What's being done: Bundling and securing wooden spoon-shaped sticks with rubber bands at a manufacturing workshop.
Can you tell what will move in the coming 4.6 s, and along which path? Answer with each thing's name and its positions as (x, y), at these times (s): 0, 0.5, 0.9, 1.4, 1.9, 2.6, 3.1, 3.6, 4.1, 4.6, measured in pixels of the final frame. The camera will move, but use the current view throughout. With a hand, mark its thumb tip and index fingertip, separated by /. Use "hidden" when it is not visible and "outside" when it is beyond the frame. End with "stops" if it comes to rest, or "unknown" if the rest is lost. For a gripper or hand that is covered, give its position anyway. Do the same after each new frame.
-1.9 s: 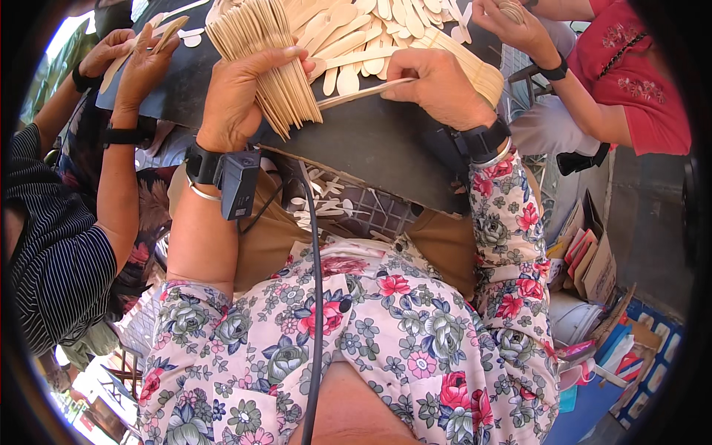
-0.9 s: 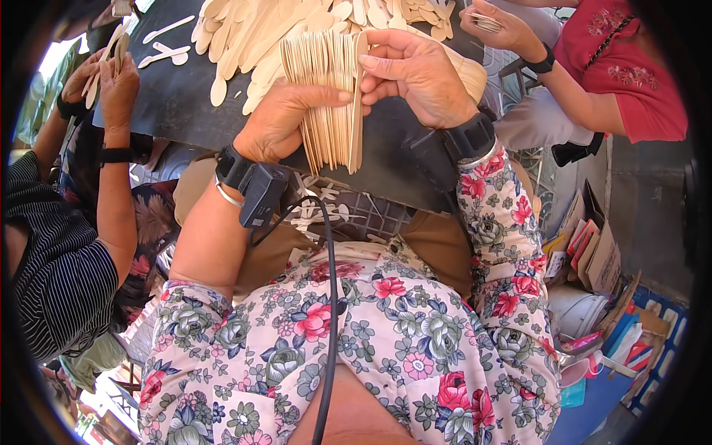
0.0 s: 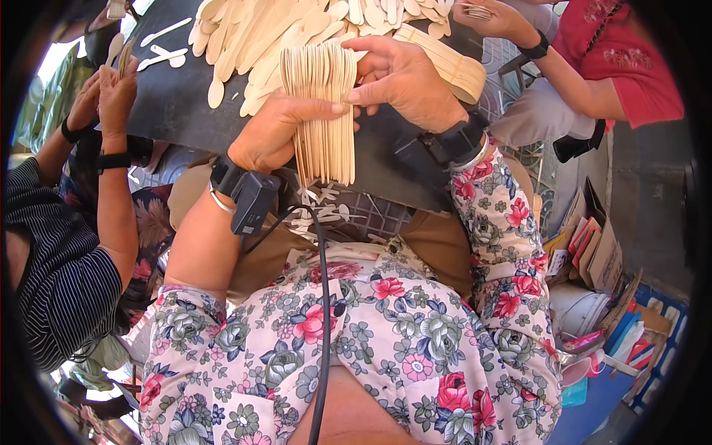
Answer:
bundle of wooden spoons: (322, 111) (320, 116) (317, 112) (315, 118) (250, 93) (253, 87) (289, 70) (293, 67) (239, 71) (231, 72)
single wooden spoon: hidden hidden hidden hidden (333, 66) (330, 45) (320, 36) hidden hidden hidden
left hand: (343, 108)/(355, 92) (342, 118)/(355, 97) (347, 121)/(351, 96) (342, 121)/(350, 104) (271, 80)/(279, 65) (271, 71)/(279, 58) (313, 58)/(317, 49) (321, 53)/(322, 45) (252, 54)/(262, 48) (252, 55)/(258, 51)
right hand: (353, 95)/(344, 52) (353, 104)/(340, 58) (339, 108)/(323, 71) (334, 108)/(321, 63) (365, 53)/(360, 47) (368, 63)/(368, 62) (342, 71)/(345, 68) (344, 91)/(339, 69) (350, 74)/(347, 67) (326, 112)/(326, 112)

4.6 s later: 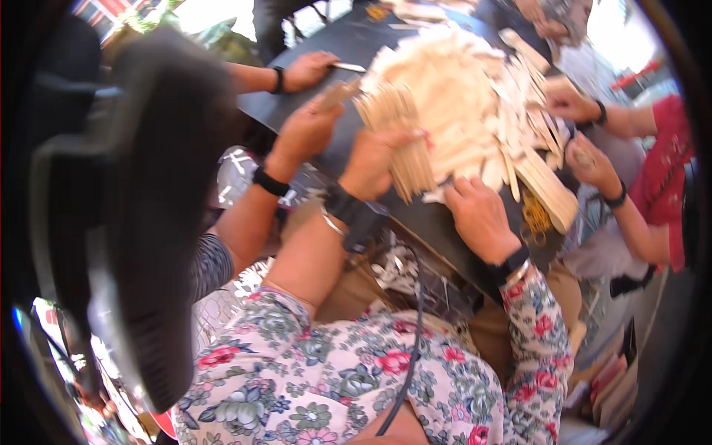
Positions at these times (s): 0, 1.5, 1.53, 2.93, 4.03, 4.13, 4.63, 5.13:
bundle of wooden spoons: (397, 139) (460, 194) (462, 197) (485, 219) (454, 273) (449, 281) (450, 282) (447, 286)
left hand: (419, 135)/(423, 132) (475, 204)/(482, 179) (478, 214)/(485, 188) (499, 240)/(507, 225) (465, 291)/(476, 271) (457, 298)/(474, 277) (454, 295)/(467, 279) (448, 301)/(467, 293)
right hand: (455, 205)/(456, 205) (470, 204)/(483, 149) (471, 205)/(483, 150) (480, 214)/(494, 172) (449, 257)/(456, 234) (443, 262)/(452, 243) (445, 266)/(444, 252) (444, 264)/(443, 257)

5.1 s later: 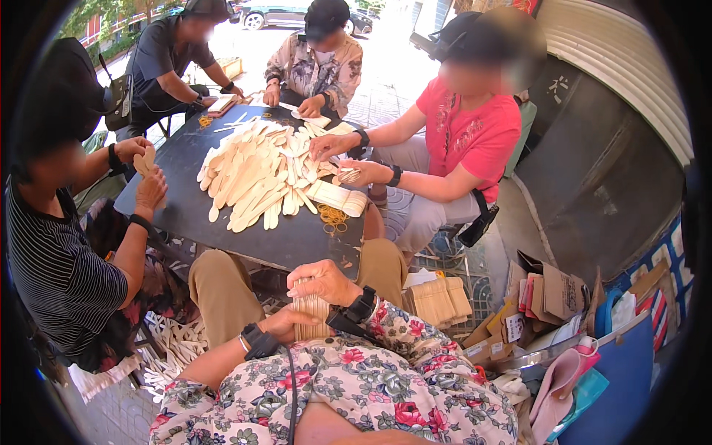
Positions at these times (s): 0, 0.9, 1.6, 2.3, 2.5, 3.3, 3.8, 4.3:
bundle of wooden spoons: (310, 313) (317, 304) (311, 305) (280, 278) (271, 274) (270, 259) (274, 258) (262, 245)
yellow rubber band: hidden hidden (333, 225) (333, 225) (335, 227) (307, 249) (300, 257) (295, 263)
left hand: (318, 324)/(332, 314) (326, 309)/(332, 301) (319, 322)/(329, 314) (290, 281)/(299, 278) (282, 274)/(290, 270) (290, 262)/(287, 257) (294, 265)/(292, 257) (280, 259)/(280, 251)
right hand: (296, 294)/(294, 291) (305, 291)/(300, 283) (299, 294)/(293, 288) (343, 226)/(346, 223) (346, 228)/(349, 226) (309, 251)/(306, 256) (300, 259)/(296, 266) (297, 270)/(286, 275)

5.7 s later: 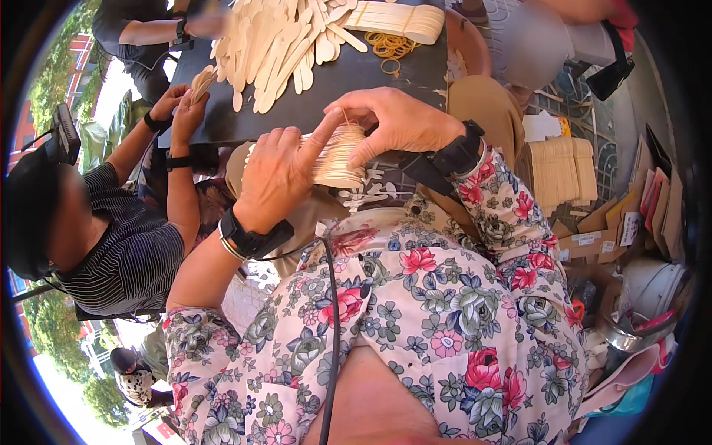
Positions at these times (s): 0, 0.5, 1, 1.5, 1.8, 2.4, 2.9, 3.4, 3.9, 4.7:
bundle of wooden spoons: (323, 156) (335, 168) (330, 137) (309, 96) (305, 93) (308, 93) (314, 81) (347, 90) (354, 83) (332, 85)
yellow rubber band: (346, 119) (342, 111) (337, 103) (331, 122) (322, 139) hidden hidden hidden hidden hidden
left hand: (308, 156)/(335, 110) (324, 165)/(341, 136) (313, 144)/(320, 124) (314, 119)/(299, 100) (320, 113)/(321, 101) (310, 106)/(304, 93) (309, 98)/(305, 89) (347, 109)/(336, 96) (346, 104)/(333, 92) (333, 90)/(327, 78)
right hand: (354, 164)/(330, 114) (356, 181)/(337, 132) (369, 180)/(362, 109) (341, 161)/(348, 160) (335, 165)/(346, 160) (324, 104)/(293, 87) (335, 59)/(319, 52) (363, 59)/(364, 60) (366, 69)/(376, 61) (316, 81)/(346, 57)

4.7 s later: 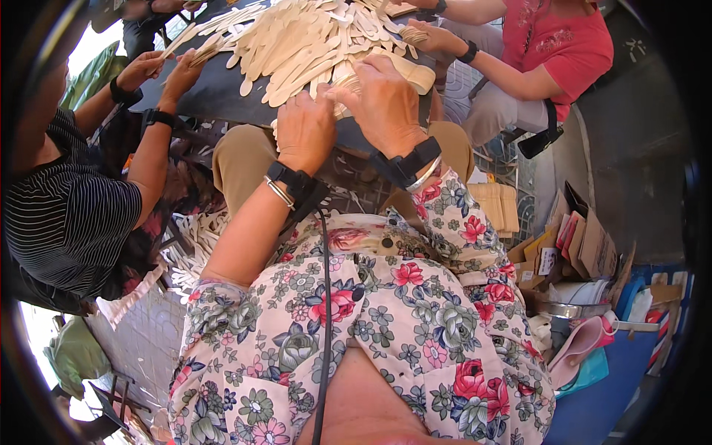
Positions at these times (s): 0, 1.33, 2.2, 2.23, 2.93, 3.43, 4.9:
bundle of wooden spoons: (333, 102) (349, 116) (339, 108) (341, 107) (322, 122) (345, 110) hidden
yellow rubber band: hidden hidden (330, 127) (332, 129) (322, 112) (342, 99) hidden
left hand: (326, 109)/(324, 96) (337, 121)/(343, 98) (326, 124)/(325, 104) (327, 126)/(325, 105) (338, 125)/(346, 112) (353, 113)/(354, 100) (193, 92)/(190, 82)
right hand: (329, 93)/(359, 82) (358, 94)/(352, 111) (348, 143)/(350, 140) (348, 146)/(349, 142) (526, 165)/(500, 20) unknown

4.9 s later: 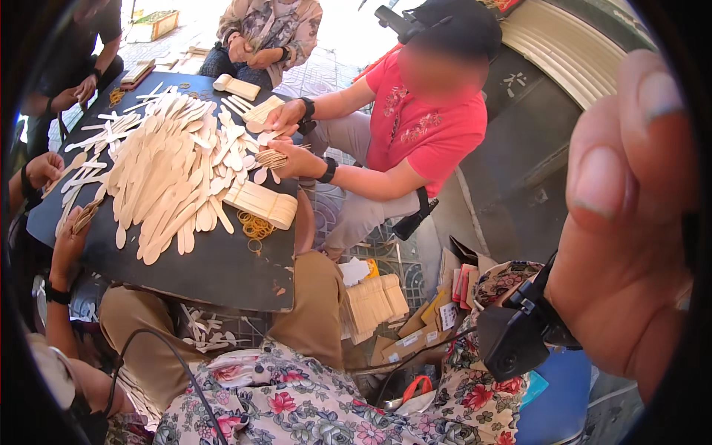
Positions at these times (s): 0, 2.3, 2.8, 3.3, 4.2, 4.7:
bundle of wooden spoons: hidden (86, 318) (187, 198) (198, 219) (218, 240) (245, 217)
yellow rubber band: hidden hidden (182, 189) (195, 213) (207, 234) (230, 232)
left hand: (85, 228)/(82, 215) (76, 360)/(61, 305) (200, 199)/(208, 183) (207, 212)/(217, 200) (192, 212)/(198, 199) (218, 236)/(225, 220)
right hand: (643, 117)/(630, 45) outside/(305, 437) (316, 271)/(307, 258) (211, 256)/(210, 242) (240, 262)/(240, 249) (260, 219)/(257, 207)

